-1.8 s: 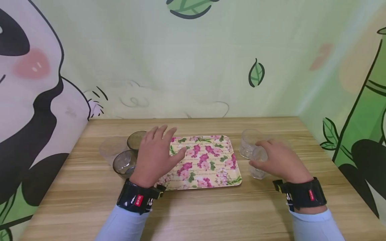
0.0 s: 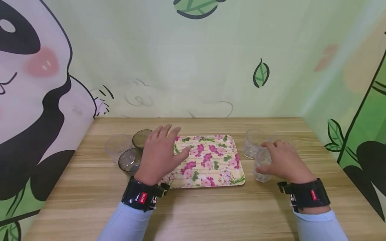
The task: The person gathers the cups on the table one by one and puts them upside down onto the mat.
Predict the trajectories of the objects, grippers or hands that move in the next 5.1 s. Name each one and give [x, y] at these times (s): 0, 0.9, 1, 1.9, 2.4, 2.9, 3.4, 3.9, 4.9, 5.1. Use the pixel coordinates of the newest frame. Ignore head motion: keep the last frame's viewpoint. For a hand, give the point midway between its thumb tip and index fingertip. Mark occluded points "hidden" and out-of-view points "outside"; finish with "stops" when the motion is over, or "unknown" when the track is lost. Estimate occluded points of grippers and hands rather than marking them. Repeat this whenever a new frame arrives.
clear faceted glass: [263, 165] [262, 168] [262, 167] [252, 150] [237, 143] [230, 141] [217, 145] [211, 151] [209, 150] [205, 148]
left hand: [183, 137] [182, 137] [182, 137] [183, 137] [183, 137] [184, 137] [194, 143] [201, 149] [200, 149] [198, 147]
right hand: [252, 155] [249, 158] [249, 158] [242, 146] [231, 140] [225, 140] [219, 144] [213, 150] stops

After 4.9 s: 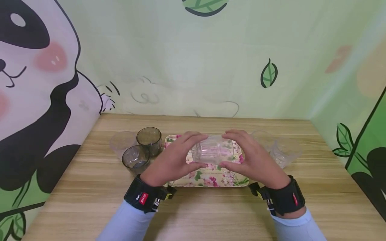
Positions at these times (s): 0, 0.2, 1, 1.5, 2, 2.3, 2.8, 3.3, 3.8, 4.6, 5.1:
clear faceted glass: [213, 150] [210, 149] [195, 149] [193, 144] [186, 141] [185, 140] [182, 140] [187, 141] stops
left hand: [204, 149] [202, 147] [193, 139] [189, 135] [187, 133] [186, 131] [183, 132] [181, 130] [184, 128] [193, 129] [195, 130]
right hand: [217, 148] [219, 147] [222, 145] [221, 145] [219, 146] [219, 146] [219, 148] [220, 148] [221, 145] [228, 141] [227, 142]

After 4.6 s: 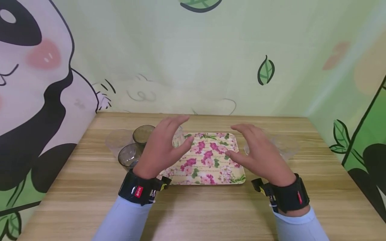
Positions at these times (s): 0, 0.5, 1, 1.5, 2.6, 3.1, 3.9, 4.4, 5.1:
clear faceted glass: [284, 147] [284, 147] [284, 147] [284, 147] [284, 147] [284, 147] [284, 147] [276, 151] [274, 150]
left hand: [189, 127] [191, 129] [193, 133] [196, 136] unknown
right hand: [224, 139] [224, 140] [224, 140] [224, 139] [253, 135] [264, 136] [265, 139] stops

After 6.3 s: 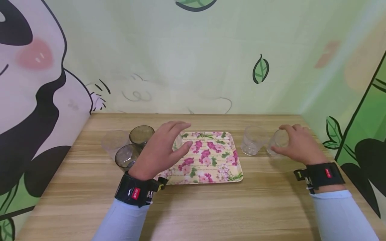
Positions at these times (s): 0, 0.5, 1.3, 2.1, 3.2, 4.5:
clear faceted glass: [278, 143] [287, 133] [278, 121] [241, 134] [217, 141] [213, 146]
right hand: [267, 137] [277, 130] [271, 121] [239, 133] [222, 141] [218, 143]

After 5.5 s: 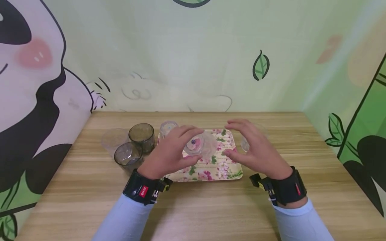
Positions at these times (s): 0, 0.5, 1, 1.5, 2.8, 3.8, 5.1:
clear faceted glass: [199, 144] [199, 141] [198, 137] [195, 136] stops
left hand: [199, 142] [199, 137] [199, 133] [197, 130] stops

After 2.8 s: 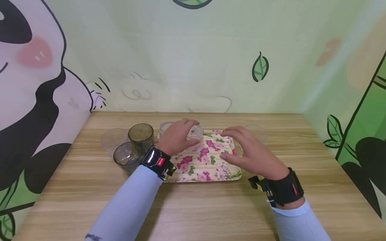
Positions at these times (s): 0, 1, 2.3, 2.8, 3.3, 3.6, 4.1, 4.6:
right hand: [216, 144] [217, 144] [221, 138] [223, 138] [223, 139] stops

